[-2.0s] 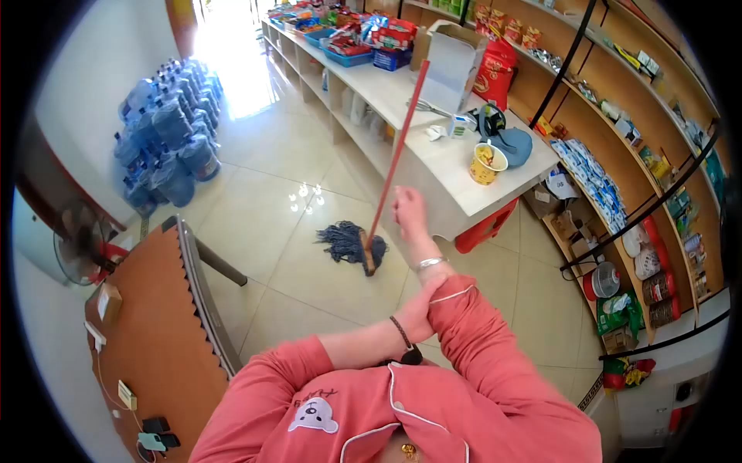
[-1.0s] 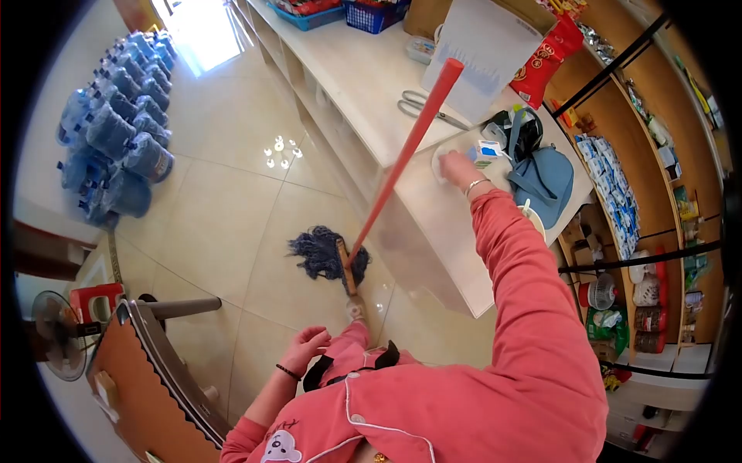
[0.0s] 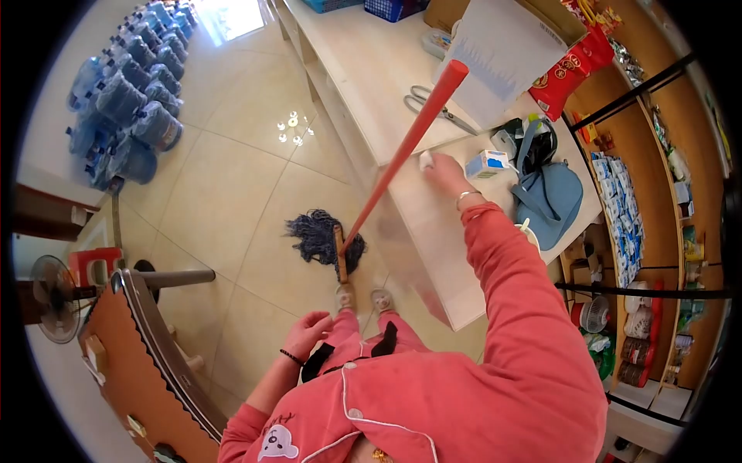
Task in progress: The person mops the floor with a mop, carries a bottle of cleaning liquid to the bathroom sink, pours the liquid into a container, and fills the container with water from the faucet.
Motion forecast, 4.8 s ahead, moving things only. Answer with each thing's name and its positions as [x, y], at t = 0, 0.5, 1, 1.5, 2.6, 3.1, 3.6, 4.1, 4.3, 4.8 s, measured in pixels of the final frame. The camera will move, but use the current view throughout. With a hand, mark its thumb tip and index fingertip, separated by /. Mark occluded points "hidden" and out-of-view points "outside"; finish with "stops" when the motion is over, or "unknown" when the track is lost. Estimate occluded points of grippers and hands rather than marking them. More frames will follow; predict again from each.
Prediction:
string mop with red handle: [378, 191] [378, 191] [378, 191] [378, 191] [378, 191] [373, 189] [320, 280] [276, 460] outside outside
crumpled white tissue: [427, 160] [419, 224] [412, 268] [397, 269] [380, 314] [361, 370] [354, 433] outside outside outside
left hand: [329, 318]/[329, 315] [415, 264]/[410, 233] [407, 274]/[405, 268] [396, 304]/[393, 290] [390, 333]/[382, 305] [358, 376]/[352, 370] [357, 441]/[348, 442] outside outside outside
right hand: [429, 166]/[428, 163] [438, 220]/[419, 216] [408, 276]/[401, 274] [398, 284]/[388, 276] [386, 303]/[382, 309] [397, 132]/[409, 124] [292, 394]/[303, 387] unknown

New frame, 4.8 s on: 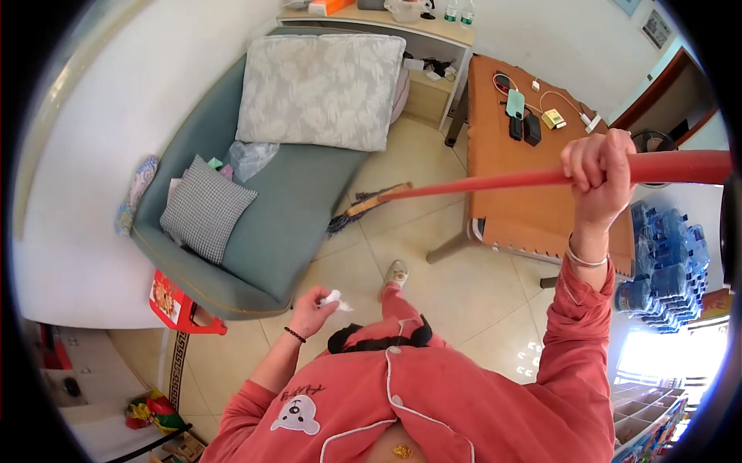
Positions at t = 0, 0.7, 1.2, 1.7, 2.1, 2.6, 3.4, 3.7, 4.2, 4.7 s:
string mop with red handle: [481, 183] [452, 176] [449, 133] [442, 102] [446, 109] [440, 178] [416, 163] [419, 163] [432, 222] [451, 204]
crumpled white tissue: [334, 300] [386, 121] [406, 1] outside outside hidden hidden hidden hidden hidden
left hand: [334, 305]/[329, 299] [387, 116]/[384, 112] outside [402, 1]/outside [428, 84]/[423, 93] [445, 172]/[452, 176] [426, 162]/[425, 167] [425, 167]/[423, 169] [434, 253]/[420, 260] [447, 215]/[439, 215]
right hand: [616, 136]/[606, 166] [506, 156]/[506, 162] [494, 76]/[495, 84] [472, 40]/[474, 43] [470, 50]/[475, 49] [496, 84]/[497, 92] [437, 161]/[441, 165] [437, 155]/[440, 161] [447, 239]/[450, 246] [427, 208]/[424, 211]

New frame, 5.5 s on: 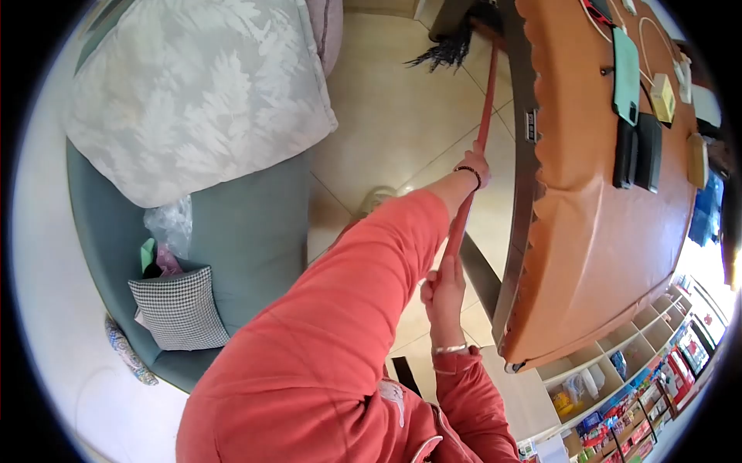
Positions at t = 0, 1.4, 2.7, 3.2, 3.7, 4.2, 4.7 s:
string mop with red handle: [482, 133] [368, 291] [445, 402] [516, 380] [584, 336] [572, 368] [600, 353]
left hand: [480, 171]/[471, 142] [388, 294]/[387, 294] [424, 427]/[426, 415] [489, 378]/[486, 374] [568, 332]/[563, 328] [538, 397]/[533, 396] [569, 379]/[568, 375]
right hand: [449, 258]/[441, 254] [401, 432]/[408, 418] outside [472, 447]/[477, 435] [566, 384]/[567, 371] [543, 450]/[540, 443] [570, 422]/[568, 416]

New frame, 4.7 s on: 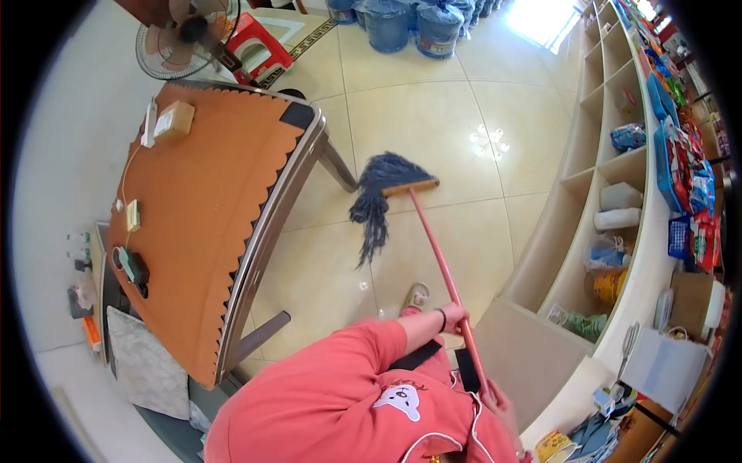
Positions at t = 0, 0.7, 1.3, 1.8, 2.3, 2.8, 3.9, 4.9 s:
string mop with red handle: [438, 255] [386, 95] [375, 42] outside outside outside outside outside
red plastic stool: [255, 49] [255, 49] [255, 49] [255, 49] [255, 49] [255, 49] [245, 58] [249, 64]
left hand: [468, 319]/[466, 315] [427, 133]/[429, 135] [425, 67]/[423, 70] [396, 14]/[394, 19] outside outside [250, 13]/[245, 15] [249, 13]/[248, 14]
right hand: [486, 395]/[488, 381] [471, 132]/[465, 127] [458, 30]/[455, 35] outside outside outside outside outside

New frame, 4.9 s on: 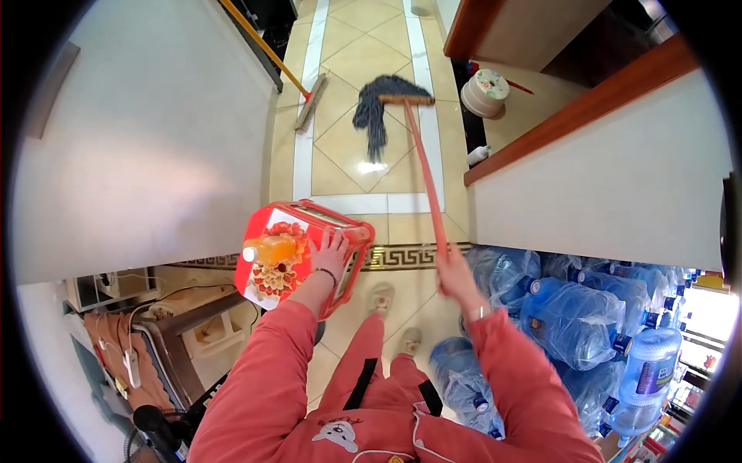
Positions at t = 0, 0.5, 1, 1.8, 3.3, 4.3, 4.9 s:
string mop with red handle: [427, 174] [408, 179] [404, 252] [419, 209] [491, 84] outside [378, 9]
left hand: [338, 257]/[345, 238] [343, 256]/[344, 237] [450, 299]/[447, 300] [440, 232]/[437, 237] [534, 142]/[534, 148] [373, 20]/[374, 21] [423, 37]/[423, 39]
right hand: [439, 257]/[447, 242] [441, 295]/[449, 272] [500, 411]/[506, 380] [503, 370]/[506, 334] [594, 144]/[583, 149] outside/[386, 2] [447, 14]/[444, 16]

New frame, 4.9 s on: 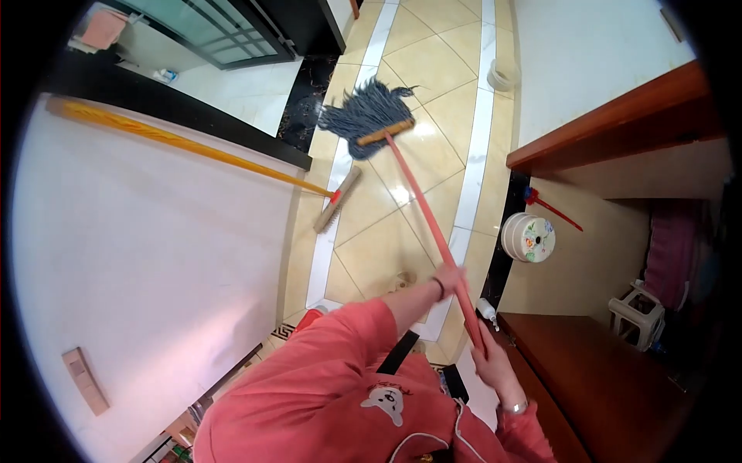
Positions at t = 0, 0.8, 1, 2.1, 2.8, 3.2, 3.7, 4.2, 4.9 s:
string mop with red handle: [424, 206] [463, 172] [469, 155] [493, 43] [513, 22] [503, 19] [519, 20] [538, 59] [478, 60]
clear round plastic container: [502, 75] [502, 75] [502, 75] [502, 75] [502, 75] [502, 75] [502, 75] [490, 19] [409, 17]
left hand: [465, 268]/[462, 275] [493, 225]/[495, 230] [492, 203]/[494, 207] [506, 84]/[501, 87] [521, 50]/[522, 56] [513, 53]/[511, 56] [544, 62]/[540, 62] [562, 98]/[562, 102] [506, 96]/[507, 98]
right hand: [476, 352]/[482, 325] [540, 295]/[539, 266] [541, 263]/[538, 240] [524, 94]/[522, 98] [538, 37]/[532, 38] [536, 35]/[530, 33] [585, 56]/[575, 51] [627, 100]/[603, 94] [593, 117]/[567, 116]

